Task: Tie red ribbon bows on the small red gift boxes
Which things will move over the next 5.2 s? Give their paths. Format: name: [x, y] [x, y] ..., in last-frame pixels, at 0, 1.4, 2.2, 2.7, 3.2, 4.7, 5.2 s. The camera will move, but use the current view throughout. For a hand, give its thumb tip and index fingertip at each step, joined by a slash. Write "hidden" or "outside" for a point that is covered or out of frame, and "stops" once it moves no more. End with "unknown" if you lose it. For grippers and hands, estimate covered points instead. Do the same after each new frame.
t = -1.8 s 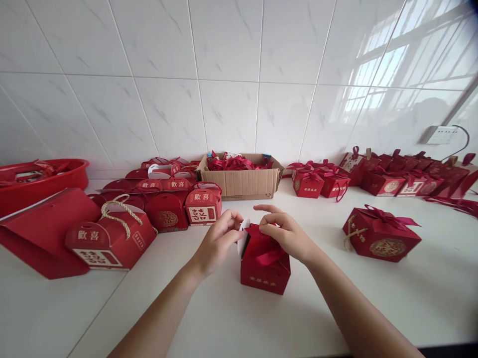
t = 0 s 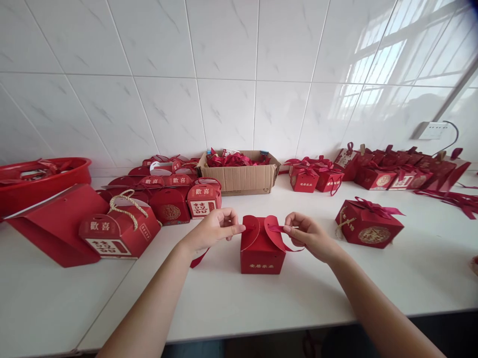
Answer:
red satin ribbon: [275, 229] [276, 225] [299, 212] [300, 196] [296, 190] [289, 191] [270, 165]
left hand: [246, 228]/[235, 229] [233, 224]/[235, 230] [226, 188]/[221, 187] [230, 150]/[224, 168] [243, 135]/[242, 157] [262, 129]/[264, 157] [269, 171]/[272, 177]
right hand: [286, 227]/[289, 231] [302, 220]/[298, 224] [335, 176]/[325, 183] [326, 156]/[317, 167] [309, 145]/[297, 153] [292, 128]/[281, 139] [281, 152]/[260, 165]

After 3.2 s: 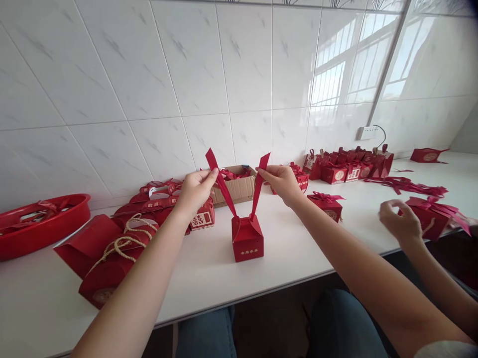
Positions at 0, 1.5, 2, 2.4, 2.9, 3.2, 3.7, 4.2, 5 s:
small red gift box with gold lettering: [247, 239] [247, 239] [247, 239] [247, 239] [247, 239] [247, 239] [247, 239] [247, 248] [246, 248]
red satin ribbon: [256, 195] [248, 196] [237, 183] [233, 194] [233, 190] [237, 203] [243, 236] stops
left hand: [220, 169]/[223, 180] [228, 169]/[233, 180] [237, 187]/[241, 189] [231, 189]/[238, 189] [227, 181]/[235, 194] [204, 209]/[206, 210] [201, 245]/[198, 250] [237, 239]/[228, 231] [239, 240]/[225, 246]
right hand: [257, 169]/[255, 173] [243, 165]/[242, 169] [240, 177]/[232, 185] [242, 190]/[228, 193] [245, 187]/[231, 186] [272, 196]/[264, 194] [285, 223]/[283, 218] [249, 234]/[259, 234] [259, 230]/[269, 237]

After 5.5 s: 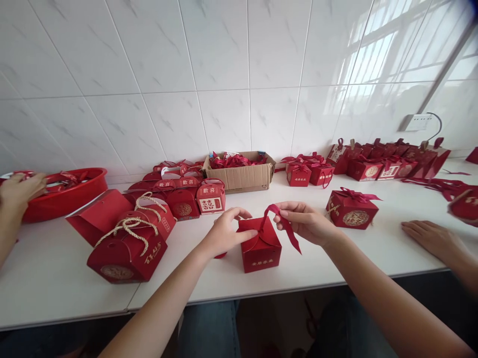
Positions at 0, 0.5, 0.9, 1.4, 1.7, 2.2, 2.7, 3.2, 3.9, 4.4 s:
small red gift box with gold lettering: [260, 247] [261, 251] [260, 249] [260, 250] [259, 251] [258, 252] [259, 252] [259, 253] [256, 263] [257, 263]
red satin ribbon: [269, 214] [263, 224] [259, 222] [256, 220] [256, 222] [256, 225] [257, 224] [257, 226] [260, 236] [259, 236]
left hand: [257, 232]/[252, 220] [259, 216]/[258, 219] [247, 229]/[239, 238] [254, 217]/[253, 222] [259, 197]/[255, 198] [255, 231]/[250, 231] [252, 226]/[251, 226] [254, 230]/[253, 226] [253, 236]/[256, 238] [251, 234]/[256, 236]
right hand: [283, 213]/[276, 210] [261, 223]/[257, 228] [261, 220]/[257, 228] [259, 226]/[251, 230] [257, 222]/[264, 237] [256, 223]/[263, 218] [262, 228]/[259, 229] [261, 224]/[256, 231] [271, 236]/[268, 233] [266, 227]/[262, 221]

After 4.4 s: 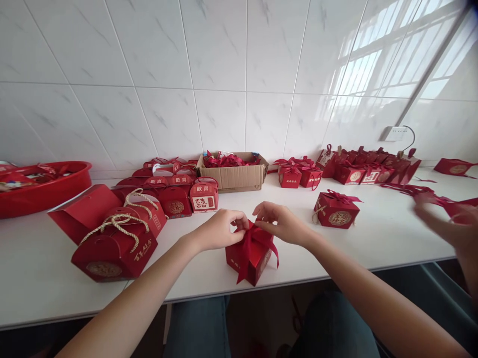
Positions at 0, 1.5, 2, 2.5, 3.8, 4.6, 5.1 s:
red satin ribbon: [252, 234] [248, 238] [256, 238] [259, 233] [257, 234] [252, 239] [247, 242]
left hand: [244, 231]/[249, 233] [252, 229]/[238, 231] [257, 230]/[239, 235] [259, 235]/[240, 239] [254, 229]/[236, 239] [244, 211]/[242, 233] [235, 249]/[225, 259]
right hand: [258, 225]/[255, 219] [265, 235]/[247, 246] [262, 223]/[270, 221] [265, 221]/[279, 218] [266, 219]/[279, 220] [273, 208]/[266, 211] [249, 242]/[249, 243]

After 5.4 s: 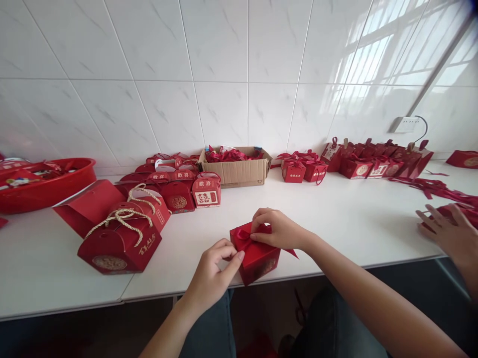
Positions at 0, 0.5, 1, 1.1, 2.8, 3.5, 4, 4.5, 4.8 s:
small red gift box with gold lettering: [255, 255] [256, 255] [381, 180] stops
red satin ribbon: [249, 238] [250, 239] [386, 166] stops
red gift box with rope handles: [119, 244] [119, 244] [119, 244] [119, 244] hidden [241, 232] [253, 224] [253, 223] [251, 228]
left hand: [244, 251]/[236, 270] [237, 258]/[223, 275] [216, 240]/[216, 274] [217, 241]/[218, 271] unknown
right hand: [252, 237]/[252, 239] [253, 236]/[252, 239] [280, 218]/[269, 212] [285, 240]/[269, 213] [330, 227]/[335, 222] [329, 228]/[334, 223] [312, 228]/[310, 221] [278, 201]/[274, 209] [282, 184]/[280, 184]

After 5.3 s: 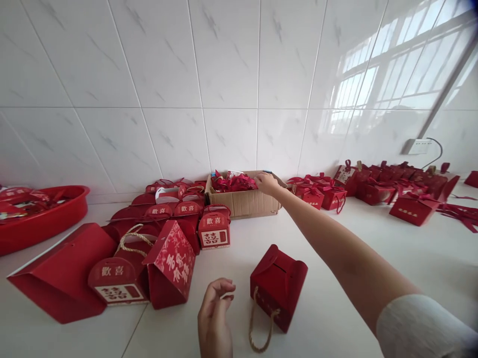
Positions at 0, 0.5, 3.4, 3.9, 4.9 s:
red gift box with rope handles: [278, 286] [278, 286] [278, 286] [280, 284] [266, 275]
red satin ribbon: hidden hidden [426, 282] [372, 245] [324, 260]
left hand: [227, 296]/[230, 290] [224, 296]/[226, 291] outside [279, 294]/[284, 279] [265, 268]/[270, 263]
right hand: [253, 180]/[254, 176] [260, 174]/[257, 166] outside [340, 201]/[339, 216] [299, 241]/[317, 259]

